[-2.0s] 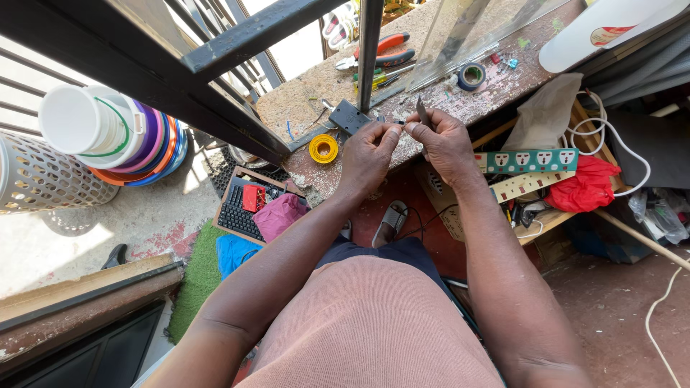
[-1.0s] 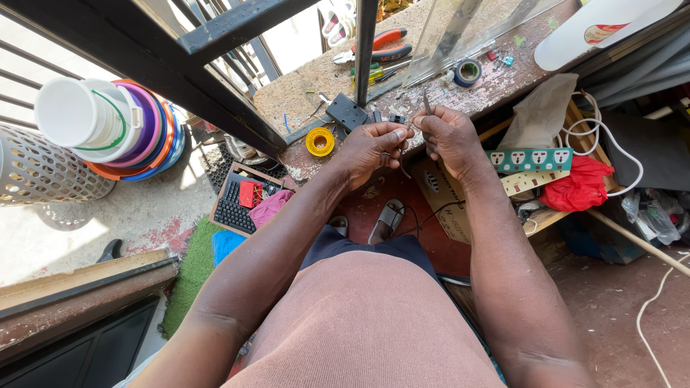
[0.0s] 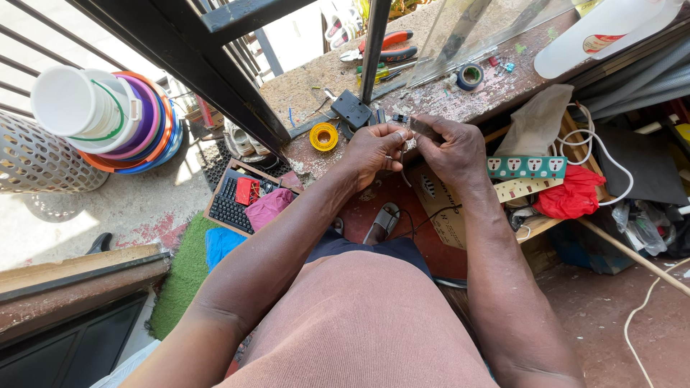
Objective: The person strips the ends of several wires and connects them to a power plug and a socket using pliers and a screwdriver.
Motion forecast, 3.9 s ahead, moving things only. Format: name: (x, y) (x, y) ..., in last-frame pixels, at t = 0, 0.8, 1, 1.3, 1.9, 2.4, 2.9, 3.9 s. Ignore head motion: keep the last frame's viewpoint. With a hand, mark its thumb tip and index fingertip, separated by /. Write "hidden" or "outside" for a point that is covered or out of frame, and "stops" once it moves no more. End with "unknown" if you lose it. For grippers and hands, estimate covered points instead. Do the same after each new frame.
flat metal knife blade: (423, 128) (439, 123) (435, 124) (434, 127) (436, 151) (445, 142) (432, 141) (409, 141)
short white electrical wire: (404, 149) (410, 133) (412, 136) (408, 156) (401, 154) (414, 139) (415, 144) (417, 133)
right hand: (417, 134)/(417, 115) (425, 132)/(424, 126) (422, 133)/(422, 133) (426, 139)/(424, 143) (411, 157)/(411, 157) (422, 143)/(425, 142) (436, 144)/(434, 148) (417, 142)/(412, 152)

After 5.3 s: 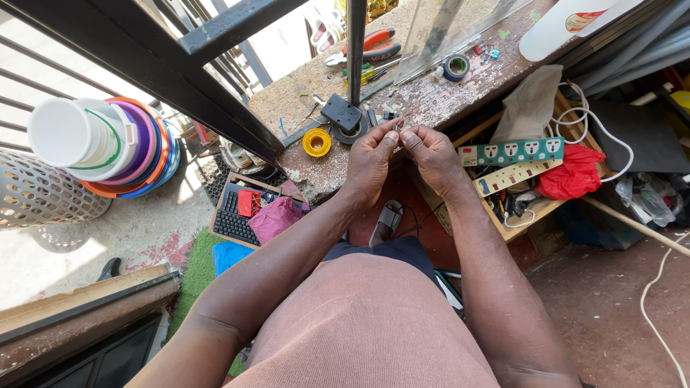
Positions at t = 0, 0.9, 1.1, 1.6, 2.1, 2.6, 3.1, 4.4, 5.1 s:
flat metal knife blade: (400, 128) (399, 127) (407, 140) (432, 122) (415, 125) (440, 113) (416, 98) (425, 104) (425, 104)
short white electrical wire: (399, 125) (397, 126) (399, 124) (401, 123) (398, 127) (389, 119) (376, 130) (393, 147) (396, 147)
left hand: (396, 135)/(403, 120) (393, 132)/(396, 123) (398, 134)/(400, 118) (392, 136)/(399, 120) (391, 135)/(393, 124) (386, 127)/(385, 116) (376, 129)/(386, 124) (391, 134)/(390, 129) (361, 117)/(375, 119)
right hand: (405, 134)/(398, 141) (406, 130)/(400, 135) (421, 132)/(402, 144) (413, 121)/(417, 110) (408, 128)/(418, 127) (429, 134)/(437, 123) (427, 102)/(425, 91) (405, 124)/(400, 116) (414, 117)/(404, 116)

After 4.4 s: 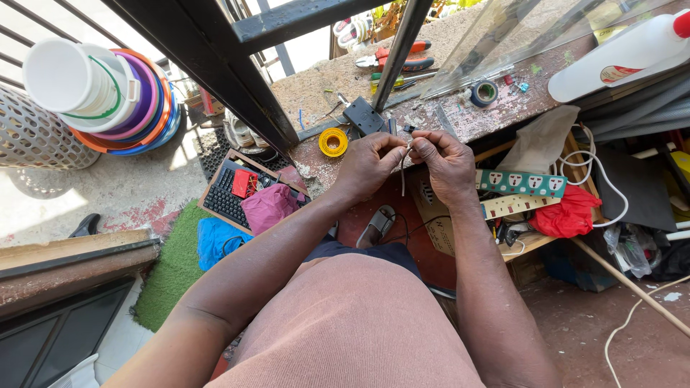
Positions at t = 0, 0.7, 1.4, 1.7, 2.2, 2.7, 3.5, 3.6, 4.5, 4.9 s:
short white electrical wire: (403, 163) (406, 163) (402, 169) (401, 168) (409, 175) (414, 176) (413, 179) (414, 179) (409, 181) (407, 176)
left hand: (404, 150)/(404, 145) (378, 127)/(391, 131) (404, 167)/(407, 160) (400, 153)/(393, 149) (408, 146)/(408, 144) (402, 144)/(398, 144) (408, 143)/(407, 148) (406, 141)/(407, 146) (407, 150)/(404, 153) (406, 155)/(407, 163)
right hand: (419, 143)/(415, 134) (430, 137)/(419, 134) (415, 150)/(409, 143) (415, 153)/(407, 152) (414, 159)/(407, 159) (419, 155)/(408, 153) (415, 160)/(408, 155) (416, 159)/(408, 153) (417, 161)/(416, 152) (434, 153)/(433, 147)

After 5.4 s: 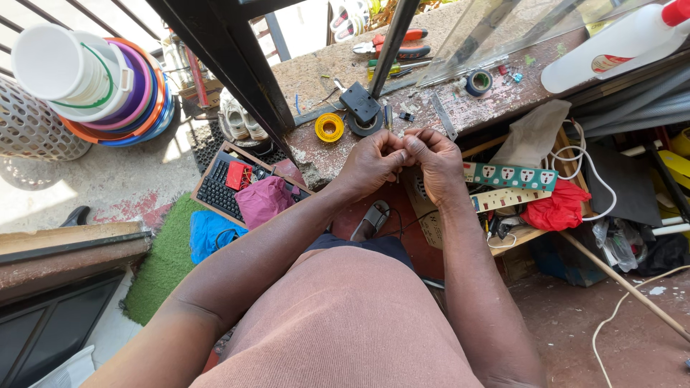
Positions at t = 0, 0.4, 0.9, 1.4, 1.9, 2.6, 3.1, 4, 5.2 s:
flat metal knife blade: (444, 116) (444, 116) (443, 108) (458, 118) (467, 116) (465, 120) (456, 126) (466, 121) (461, 125)
short white electrical wire: (401, 154) (412, 144) (397, 159) (425, 130) (433, 127) (431, 132) (429, 134) (437, 132) (439, 133)
left hand: (408, 152)/(405, 151) (407, 157)/(406, 155) (400, 154)/(399, 154) (419, 138)/(415, 138) (427, 135)/(425, 135) (423, 141)/(416, 136) (424, 141)/(417, 137) (413, 144)/(411, 140) (415, 145)/(425, 139)
right hand: (410, 139)/(408, 133) (430, 121)/(412, 135) (439, 124)/(452, 118) (446, 128)/(439, 133) (453, 115)/(444, 131) (445, 119)/(457, 136) (436, 122)/(448, 134) (460, 126)/(465, 137) (451, 118)/(460, 126)

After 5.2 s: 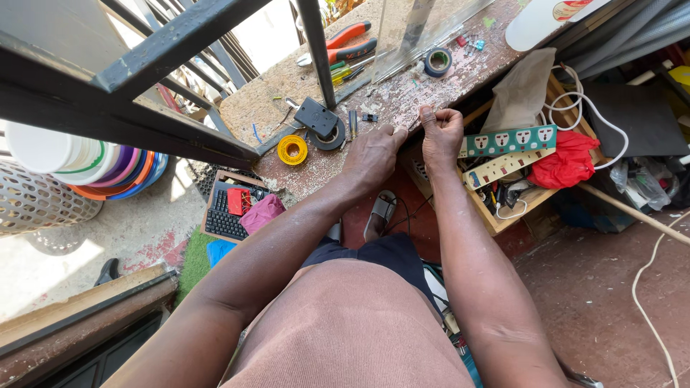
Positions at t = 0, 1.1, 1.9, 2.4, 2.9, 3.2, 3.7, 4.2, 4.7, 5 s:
flat metal knife blade: (436, 112) (402, 128) (402, 131) (428, 124) (399, 130) stops
left hand: (390, 146)/(400, 137) (393, 142)/(384, 143) stops
right hand: (425, 106)/(437, 111) (405, 134)/(406, 141) (402, 135)/(407, 138) (427, 128)/(425, 134) (400, 137)/(403, 139) stops

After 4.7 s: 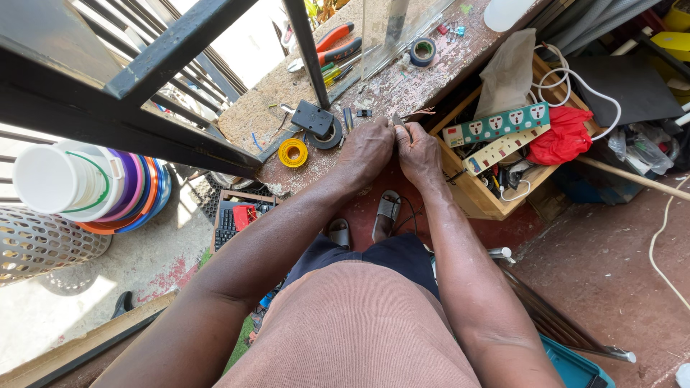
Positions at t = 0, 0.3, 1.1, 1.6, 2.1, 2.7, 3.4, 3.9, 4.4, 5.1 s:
flat metal knife blade: (397, 120) (396, 119) (419, 123) (420, 96) (429, 92) (405, 110) (398, 120) (395, 117) (393, 115) (391, 124)
short white electrical wire: (414, 113) (415, 112) (409, 112) (400, 120) (407, 117) (396, 111) stops
left hand: (385, 136)/(383, 138) (385, 135)/(382, 137) (383, 131)/(385, 122) (399, 131)/(397, 118) (406, 127)/(409, 113) (389, 116)/(400, 105) (394, 129)/(408, 112) (393, 123)/(403, 109) (389, 123)/(397, 113) (385, 129)/(397, 111)
right hand: (398, 126)/(399, 132) (397, 125)/(399, 129) (418, 132)/(408, 135) (410, 106)/(404, 107) (418, 99)/(417, 102) (406, 117)/(405, 121) (407, 121)/(405, 138) (404, 122)/(402, 138) (402, 119)/(399, 136) (400, 125)/(399, 139)

